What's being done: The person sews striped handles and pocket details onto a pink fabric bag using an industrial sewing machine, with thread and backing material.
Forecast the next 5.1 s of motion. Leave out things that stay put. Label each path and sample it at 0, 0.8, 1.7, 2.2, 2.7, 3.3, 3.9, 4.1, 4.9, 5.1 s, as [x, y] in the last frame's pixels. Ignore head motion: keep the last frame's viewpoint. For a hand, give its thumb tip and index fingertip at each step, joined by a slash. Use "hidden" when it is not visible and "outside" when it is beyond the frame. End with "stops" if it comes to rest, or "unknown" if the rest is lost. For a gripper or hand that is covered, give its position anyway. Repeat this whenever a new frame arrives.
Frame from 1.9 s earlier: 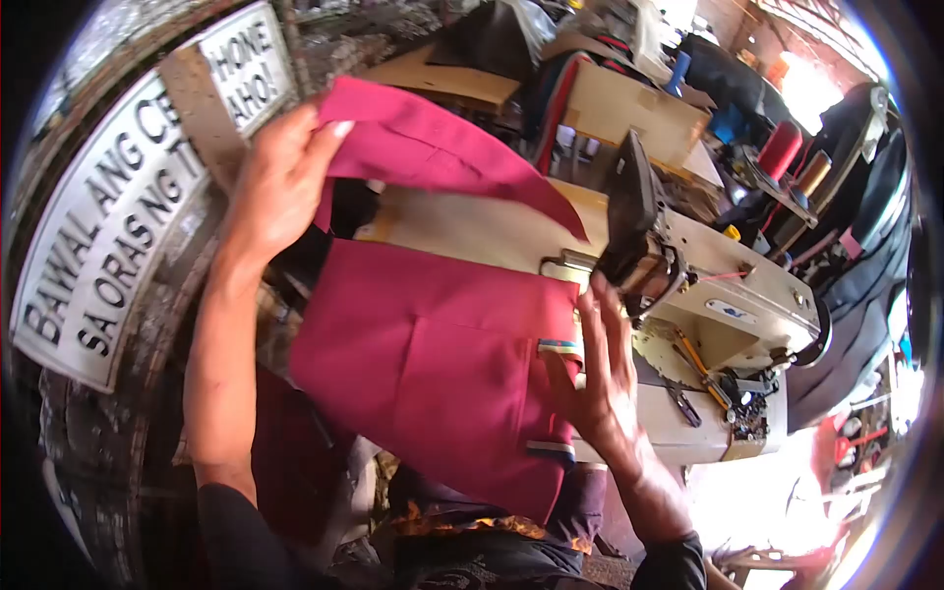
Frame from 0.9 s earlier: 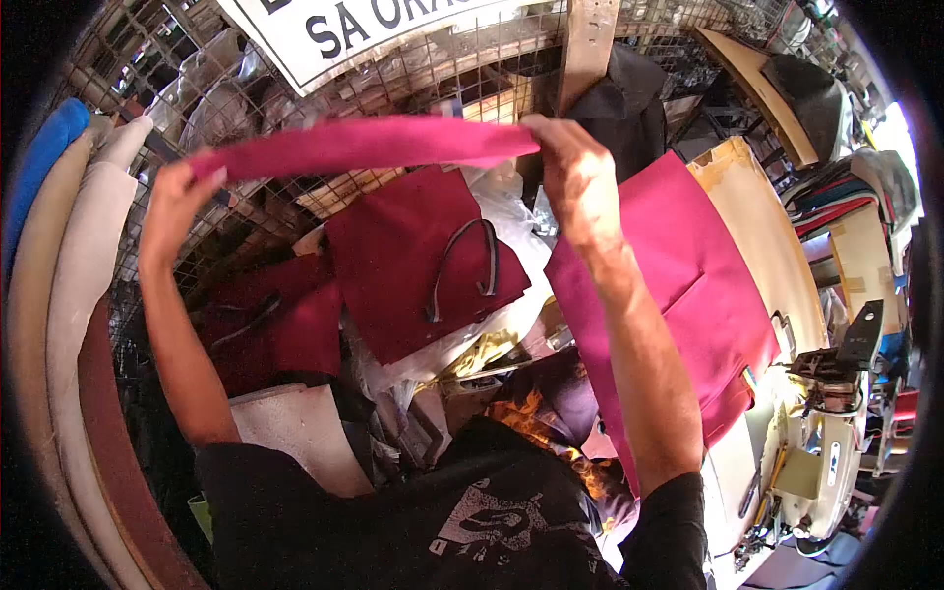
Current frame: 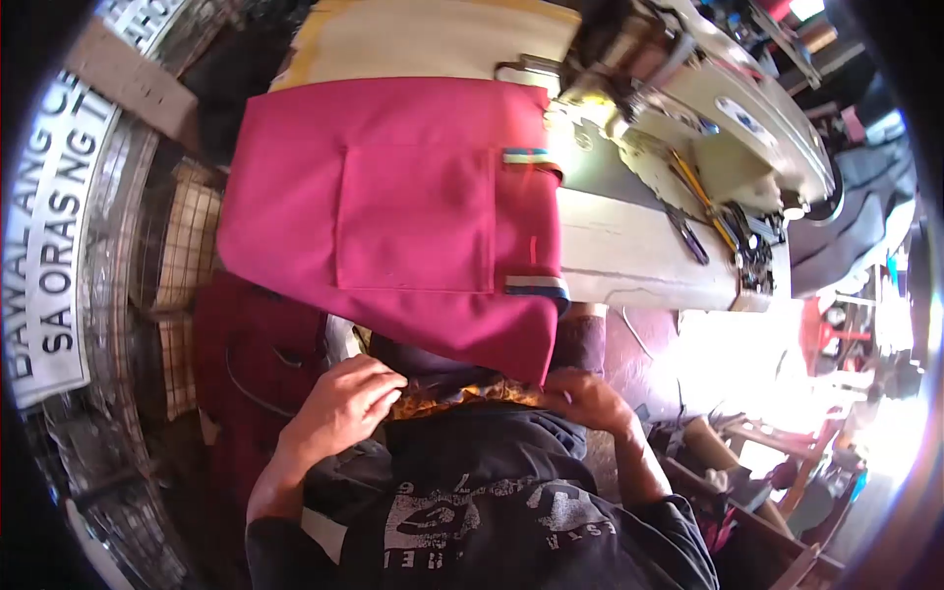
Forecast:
pink bag panel with striped handle: [398, 221] [399, 211] [403, 195] [422, 214] [428, 233] [430, 234] [398, 222] [397, 206] [410, 207] [403, 209]
left hand: [393, 396]/[399, 384] [466, 207]/[454, 160] [233, 226]/[224, 198] [520, 399]/[514, 383] [524, 398]/[528, 377] [524, 405]/[530, 375] [308, 166]/[273, 131] [302, 175]/[275, 138] [488, 205]/[494, 202] [522, 200]/[536, 161]
right hand: [541, 401]/[535, 387] [558, 396]/[549, 371] [375, 329]/[308, 282] [584, 379]/[579, 361] [594, 376]/[581, 340] [574, 373]/[556, 334] [574, 373]/[568, 336] [546, 362]/[535, 331] [544, 348]/[536, 330] [547, 354]/[536, 332]

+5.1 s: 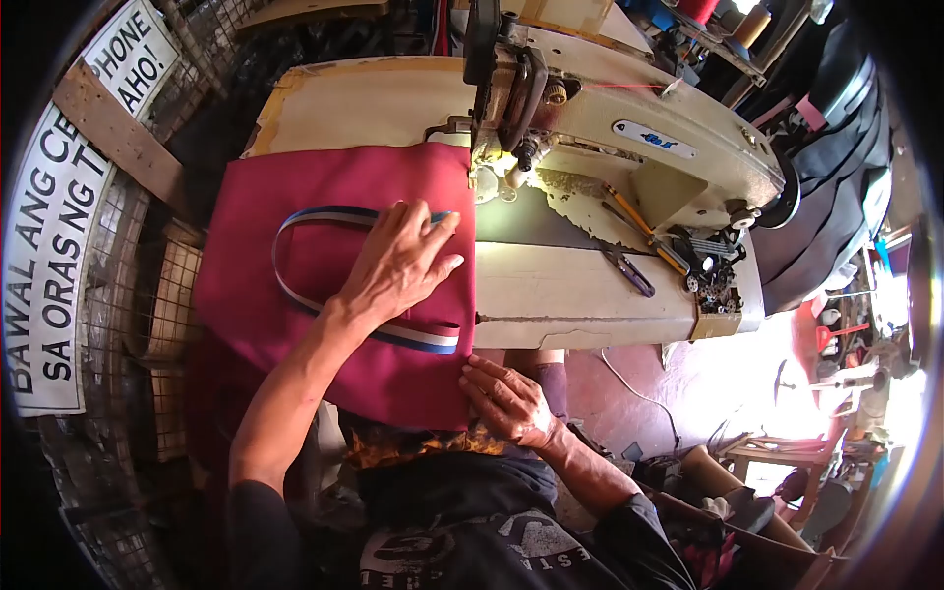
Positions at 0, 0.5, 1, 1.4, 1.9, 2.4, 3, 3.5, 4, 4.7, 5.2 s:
pink bag panel with striped handle: [342, 273] [356, 267] [362, 233] [363, 221] [355, 208] [357, 195] [361, 172] [360, 182] [348, 172] [349, 184] [355, 185]
left hand: [444, 257]/[452, 219] [464, 277]/[461, 227] [466, 246]/[461, 201] [458, 227]/[460, 190] [463, 274]/[469, 230] [462, 255]/[462, 213] [457, 220]/[464, 182] [434, 287]/[452, 260] [446, 246]/[442, 228] [438, 295]/[449, 285] [443, 304]/[448, 293]
right hand: [483, 399]/[466, 379] [487, 409]/[471, 384] [489, 382]/[474, 349] [490, 355]/[476, 322] [485, 336]/[473, 305] [490, 327]/[476, 291] [483, 289]/[473, 255] [483, 286]/[476, 258] [470, 246]/[475, 244] [485, 312]/[473, 281] [486, 319]/[481, 293]

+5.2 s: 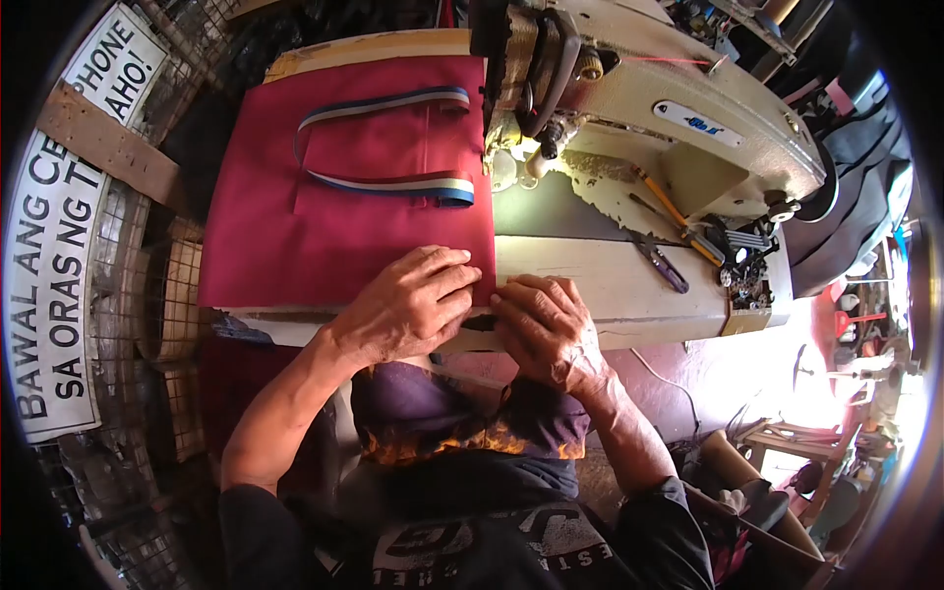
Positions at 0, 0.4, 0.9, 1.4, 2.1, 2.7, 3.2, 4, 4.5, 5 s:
pink bag panel with striped handle: [351, 180] [350, 176] [358, 156] [362, 117] [359, 110] [359, 109] [361, 112] [350, 98] stops
left hand: [458, 310]/[463, 297] [469, 292]/[484, 246] [477, 261]/[479, 217] [468, 181]/[472, 146] [471, 162]/[483, 136] [464, 158]/[482, 139] [467, 171]/[477, 152] [423, 373]/[409, 325] [276, 483]/[271, 476] [282, 564]/[253, 537]
right hand: [506, 325]/[501, 298] [504, 336]/[499, 301] [499, 303]/[498, 266] [487, 232]/[487, 200] [721, 258]/[744, 238] [723, 262]/[739, 242] [719, 259]/[739, 238] [685, 261]/[692, 251] [703, 240]/[712, 232] [708, 234]/[718, 223]

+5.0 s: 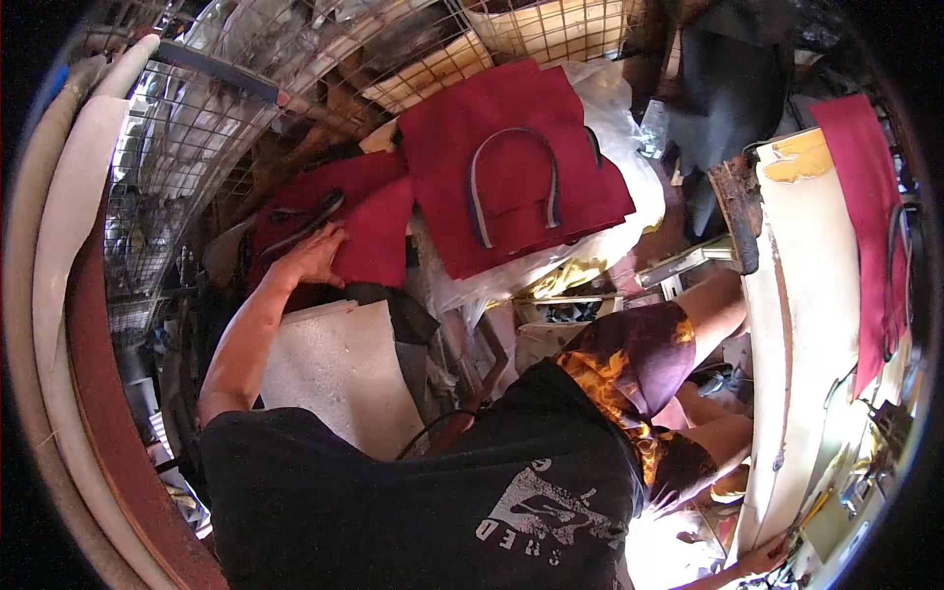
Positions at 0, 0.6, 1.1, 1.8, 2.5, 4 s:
pink bag panel with striped handle: [332, 224] [327, 205] outside [819, 281] [850, 310] [838, 284]
left hand: [339, 285]/[348, 233] [290, 197]/[288, 198] unknown
right hand: [785, 535]/[789, 537] [784, 534]/[788, 535] [775, 525]/[781, 523] [786, 532]/[799, 539] [763, 441]/[790, 426] [792, 328]/[814, 303]

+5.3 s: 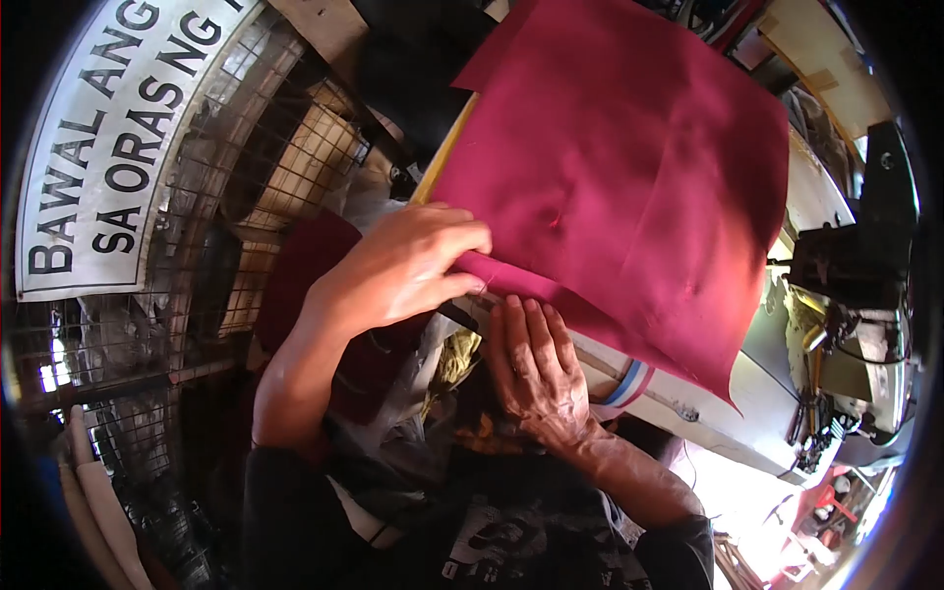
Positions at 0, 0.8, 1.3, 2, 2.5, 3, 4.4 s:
pink bag panel with striped handle: [619, 206] [599, 178] [580, 178] [592, 181] [603, 174] [607, 176] [630, 200]
left hand: [474, 282]/[473, 248] [407, 277]/[402, 252] [407, 272]/[410, 251] [404, 263]/[401, 245] [406, 254]/[396, 246] [414, 253]/[397, 232] [435, 313]/[447, 265]
right hand: [498, 354]/[500, 312] [497, 342]/[494, 315] [488, 349]/[490, 317] [485, 346]/[484, 309] [467, 346]/[488, 293] [446, 345]/[454, 275] [512, 357]/[514, 297]

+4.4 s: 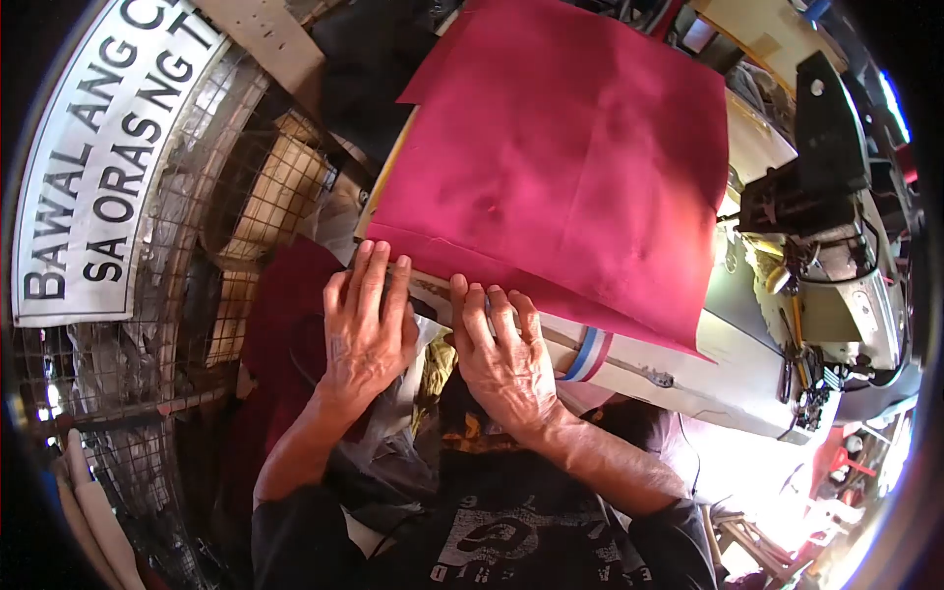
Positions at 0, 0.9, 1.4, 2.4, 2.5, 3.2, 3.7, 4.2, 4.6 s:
pink bag panel with striped handle: [561, 177] [597, 200] [589, 209] [596, 206] [601, 204] [601, 192] [585, 195] [590, 190] [594, 197]
left hand: [395, 304]/[400, 257] [514, 347]/[509, 296] [511, 347]/[500, 298] [512, 348]/[500, 298] [515, 346]/[506, 295] [522, 342]/[515, 292] [554, 375]/[571, 311] [555, 376]/[588, 318] [520, 363]/[558, 310]
right hand: [470, 338]/[462, 278] [662, 382]/[666, 356] [658, 386]/[667, 360] [671, 349]/[691, 316] [675, 341]/[696, 302] [639, 391]/[663, 345] [575, 397]/[612, 328] [567, 400]/[610, 327] [600, 393]/[642, 338]

